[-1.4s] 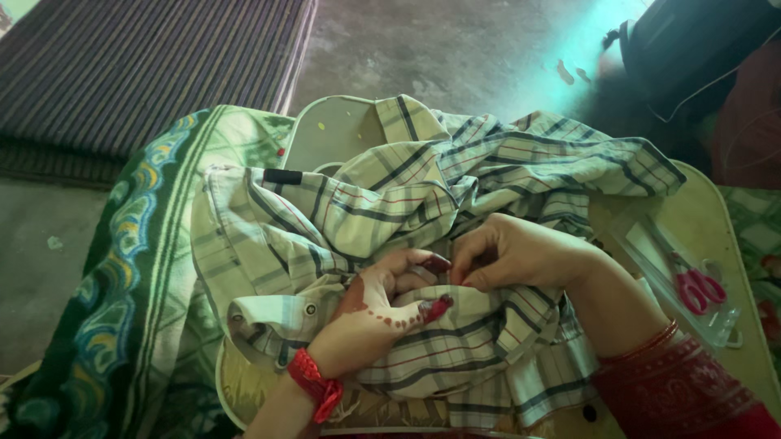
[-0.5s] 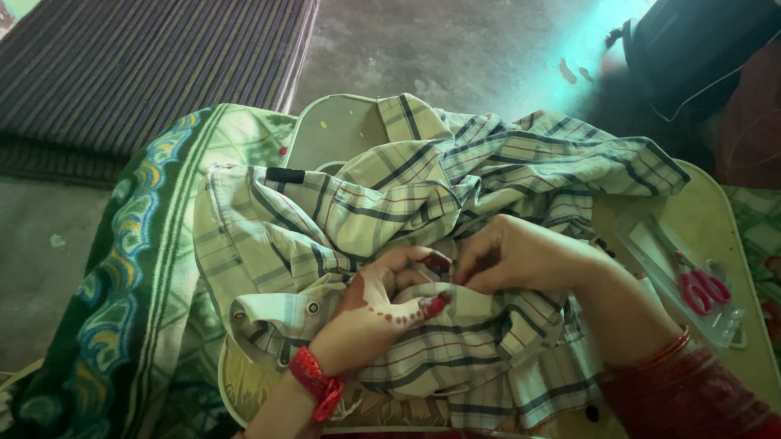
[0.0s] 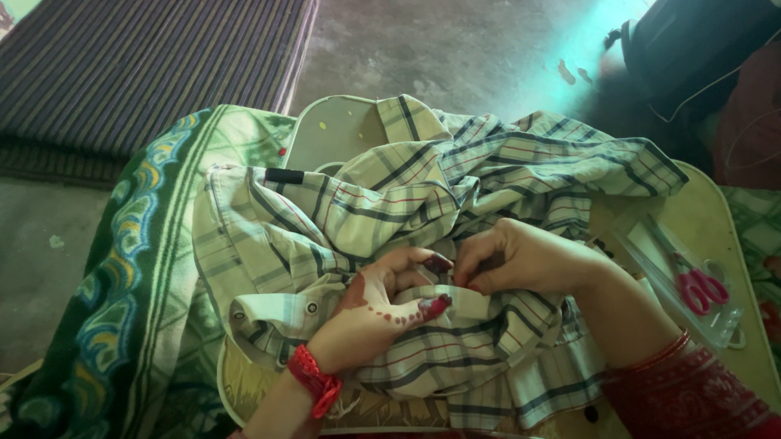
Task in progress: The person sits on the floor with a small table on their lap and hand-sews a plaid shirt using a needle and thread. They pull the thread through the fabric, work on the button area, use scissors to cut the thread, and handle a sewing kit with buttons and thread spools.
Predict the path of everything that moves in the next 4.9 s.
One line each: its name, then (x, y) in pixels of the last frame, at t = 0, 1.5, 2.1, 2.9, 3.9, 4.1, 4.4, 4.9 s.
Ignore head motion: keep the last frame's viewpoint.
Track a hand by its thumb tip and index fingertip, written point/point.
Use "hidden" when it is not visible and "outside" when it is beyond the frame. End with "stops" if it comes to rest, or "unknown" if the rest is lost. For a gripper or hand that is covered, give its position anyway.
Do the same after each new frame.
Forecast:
needle with white thread: (450, 278) (440, 280) (427, 295) (707, 346) (448, 284) stops
left hand: (439, 304)/(442, 264) (441, 302)/(440, 256) (428, 289)/(434, 260) (431, 286)/(430, 269) (440, 290)/(441, 272) (444, 291)/(443, 271) (438, 296)/(441, 272) (433, 277)/(435, 258)
right hand: (473, 296)/(460, 291) (466, 287)/(451, 285) (444, 305)/(435, 288) outside (456, 300)/(455, 283) (452, 299)/(456, 284) (448, 296)/(448, 290) (460, 296)/(454, 294)

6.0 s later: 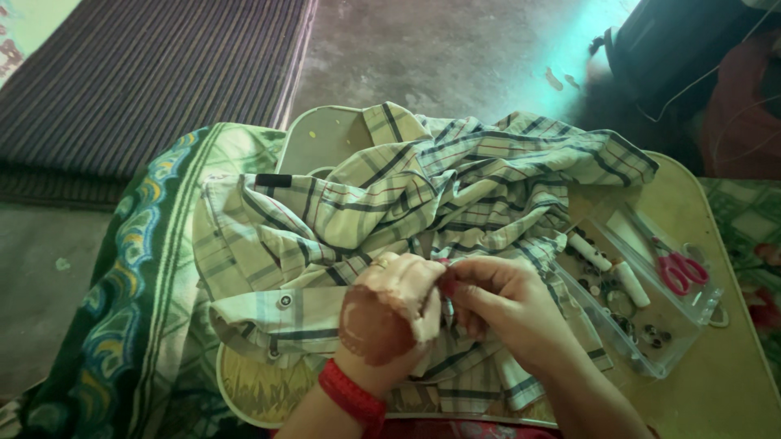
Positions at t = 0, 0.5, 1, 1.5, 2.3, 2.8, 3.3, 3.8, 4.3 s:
needle with white thread: (444, 271) (440, 282) (450, 255) (441, 261) (589, 153) (481, 228) (445, 262) (450, 277) (455, 271)
left hand: (435, 287)/(441, 269) (429, 280)/(430, 260) (425, 292)/(438, 272) (453, 320)/(467, 302) (441, 292)/(456, 276) (432, 289)/(448, 262) (424, 289)/(433, 274) (426, 282)/(438, 248) (436, 277)/(447, 252)
right hand: (457, 288)/(441, 283) (454, 287)/(445, 291) (467, 247)/(466, 253) (453, 261)/(445, 265) (598, 153)/(596, 155) (506, 224)/(487, 219) (462, 313)/(450, 270) (449, 292)/(457, 281) (460, 290)/(457, 277)

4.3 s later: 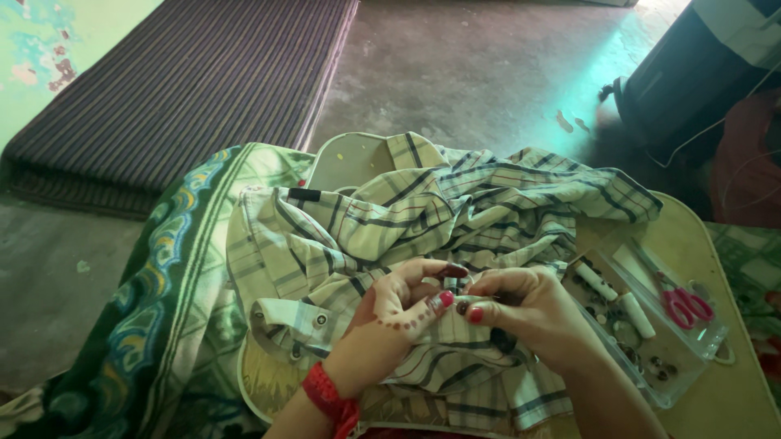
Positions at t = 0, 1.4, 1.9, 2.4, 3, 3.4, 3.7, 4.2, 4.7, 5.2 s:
left hand: (446, 297)/(458, 274) (445, 299)/(446, 268) (446, 306)/(446, 305) (454, 309)/(449, 307) (458, 309)/(455, 309) (456, 312)/(453, 313) (457, 312)/(456, 314) (453, 313)/(458, 309) (444, 316)/(458, 309) (452, 311)/(457, 307)
right hand: (469, 313)/(466, 301) (463, 299)/(460, 295) (467, 307)/(467, 303) (493, 279)/(483, 240) (494, 296)/(482, 289) (493, 304)/(481, 298) (492, 307)/(481, 301) (490, 308)/(478, 303) (494, 312)/(483, 308) (488, 308)/(471, 295)

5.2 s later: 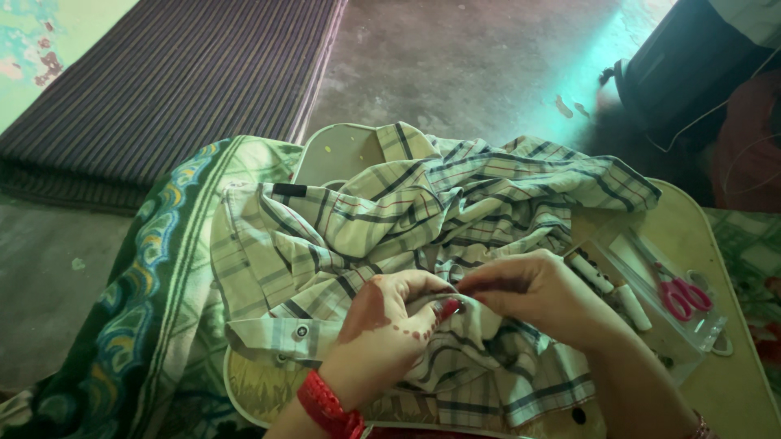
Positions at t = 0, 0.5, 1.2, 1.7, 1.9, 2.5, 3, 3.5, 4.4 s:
needle with white thread: (458, 294) (452, 306) (443, 310) (452, 305) (445, 299) (661, 254) (718, 238) (454, 292) (512, 207)
left hand: (446, 305)/(451, 301) (439, 302)/(449, 298) (440, 298)/(439, 304) (444, 296)/(445, 301) (444, 291)/(445, 298) (421, 279)/(423, 280) (420, 275)/(421, 279) (427, 281)/(434, 285) (467, 275)/(465, 280)
right hand: (483, 301)/(466, 287) (480, 303)/(468, 297) (484, 318)/(480, 295) (459, 301)/(465, 290) (460, 303)/(460, 290) (709, 253)/(666, 251) (768, 220)/(750, 229) (476, 308)/(472, 293) (532, 227)/(523, 223)

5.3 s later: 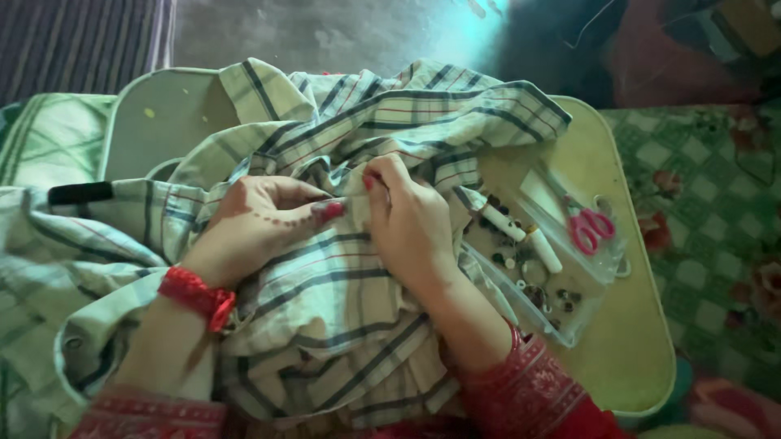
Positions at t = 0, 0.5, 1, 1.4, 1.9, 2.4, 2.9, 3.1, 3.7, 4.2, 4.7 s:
plaid shirt: (317, 238) (318, 238) (320, 221) (325, 217) (324, 212) (321, 212) (318, 211) (317, 211) (320, 215) stops
needle with white thread: (367, 176) (374, 194) (371, 249) (376, 246) (372, 250) (370, 250) (374, 246) (371, 240) (381, 237) (402, 221) (553, 58)
left hand: (331, 210)/(325, 209) (340, 238)/(341, 226) (351, 245)/(352, 237) (351, 238)/(352, 239) (357, 250)/(353, 236) (362, 254)/(367, 235) (346, 236)/(346, 217) (353, 235)/(355, 216) (361, 286)/(383, 264) (371, 291)/(388, 269) (355, 287)/(373, 239)
right hand: (371, 184)/(368, 174) (379, 198)/(378, 187) (390, 256)/(392, 242) (393, 258)/(392, 245) (391, 263)/(387, 250) (385, 261)/(383, 245) (383, 248)/(386, 241) (384, 245)/(387, 238) (387, 237)/(381, 241) (403, 194)/(397, 208) (560, 65)/(550, 74)

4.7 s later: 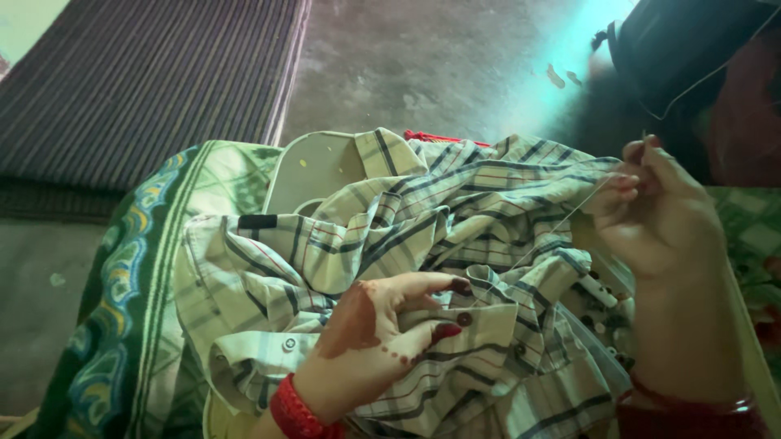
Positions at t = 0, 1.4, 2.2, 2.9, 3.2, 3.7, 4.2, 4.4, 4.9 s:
needle with white thread: (644, 137) (456, 276) (471, 278) (466, 302) (465, 308) (467, 307) (471, 316) (476, 324) (473, 317)
left hand: (443, 327)/(462, 286) (456, 298)/(462, 312) (466, 319)/(451, 299) (451, 328)/(449, 334) (449, 324)/(441, 333) (448, 324)/(447, 331) (456, 331)/(453, 335) (470, 337)/(469, 340) (457, 331)/(449, 334)
right hand: (652, 143)/(641, 150) (469, 291)/(471, 273) (492, 289)/(479, 277) (487, 299)/(470, 294) (486, 309)/(470, 307) (486, 309)/(472, 309) (485, 317)/(478, 318) (490, 323)/(484, 324) (487, 317)/(480, 318)

